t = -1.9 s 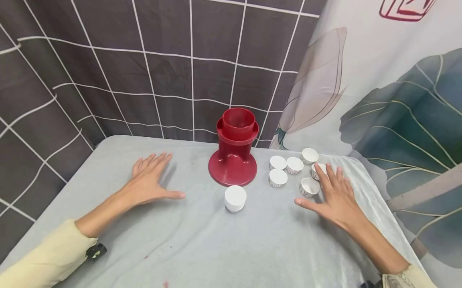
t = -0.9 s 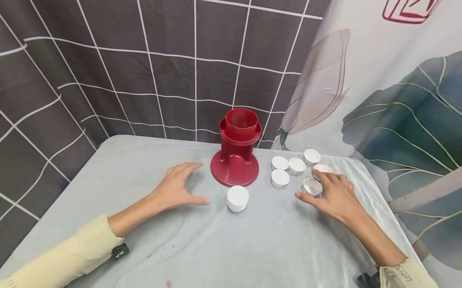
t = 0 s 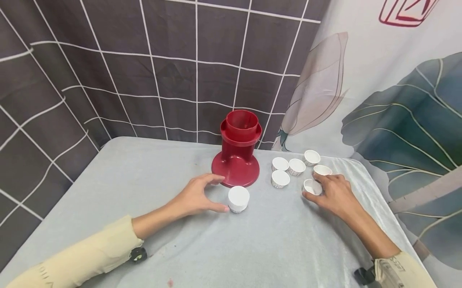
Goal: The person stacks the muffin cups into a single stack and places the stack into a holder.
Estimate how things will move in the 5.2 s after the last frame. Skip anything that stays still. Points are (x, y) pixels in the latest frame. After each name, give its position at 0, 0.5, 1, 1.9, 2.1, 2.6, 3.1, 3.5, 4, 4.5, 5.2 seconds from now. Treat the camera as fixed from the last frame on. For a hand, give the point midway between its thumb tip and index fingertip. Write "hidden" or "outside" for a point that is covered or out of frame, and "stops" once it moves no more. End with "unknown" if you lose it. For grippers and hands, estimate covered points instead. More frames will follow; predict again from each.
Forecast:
white paper muffin cup: (312, 187) (310, 185) (307, 179) (285, 178) (280, 180) (266, 185) (257, 186) (249, 188) (242, 191) (241, 194) (239, 196)
left hand: (229, 193) (238, 198) (244, 201) (243, 203) stops
right hand: (314, 185) (311, 184) (307, 177) (286, 176) (282, 179) (267, 185) (256, 186) (249, 188) (241, 192) (241, 195) (240, 197)

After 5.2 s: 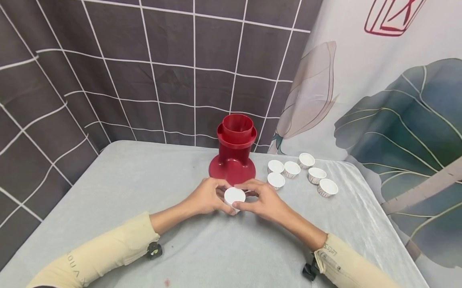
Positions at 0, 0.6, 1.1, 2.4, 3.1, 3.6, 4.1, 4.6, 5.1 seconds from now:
right hand: (236, 198) (235, 198) (236, 198) (260, 186) (288, 182) (306, 179) (323, 180) (333, 184) (329, 186)

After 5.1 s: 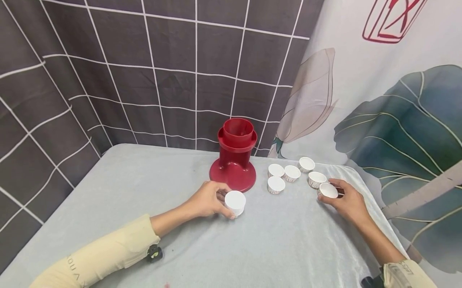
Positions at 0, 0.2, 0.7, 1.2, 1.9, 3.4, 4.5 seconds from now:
white paper muffin cup: (328, 191) (328, 192) (328, 193) (332, 191) (326, 186) (291, 183) (262, 188)
right hand: (329, 189) (329, 189) (329, 192) (332, 192) (325, 186) (292, 181) (262, 186)

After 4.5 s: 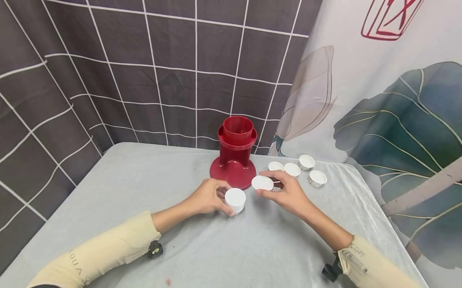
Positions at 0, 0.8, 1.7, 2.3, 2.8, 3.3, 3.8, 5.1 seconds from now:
white paper muffin cup: (262, 185) (241, 189) (236, 195) stops
right hand: (262, 184) (240, 189) (235, 197) (234, 198) (234, 199) (236, 198) (244, 199) (280, 180)

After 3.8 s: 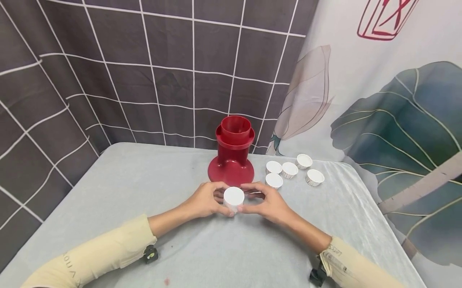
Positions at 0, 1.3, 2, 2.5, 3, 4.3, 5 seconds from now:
right hand: (242, 198) (277, 179) (296, 172) (310, 170) (315, 171) stops

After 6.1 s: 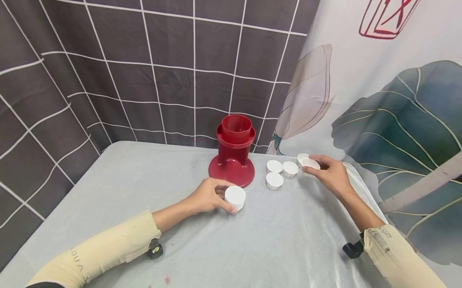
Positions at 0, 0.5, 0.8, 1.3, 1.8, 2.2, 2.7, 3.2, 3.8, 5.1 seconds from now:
white paper muffin cup: (310, 166) (298, 165) (292, 165) (281, 169) (269, 171) (260, 173) (253, 175) (247, 177) (241, 183) (235, 194)
right hand: (310, 163) (299, 162) (291, 163) (280, 167) (268, 170) (259, 173) (253, 175) (246, 177) (240, 182) (236, 194)

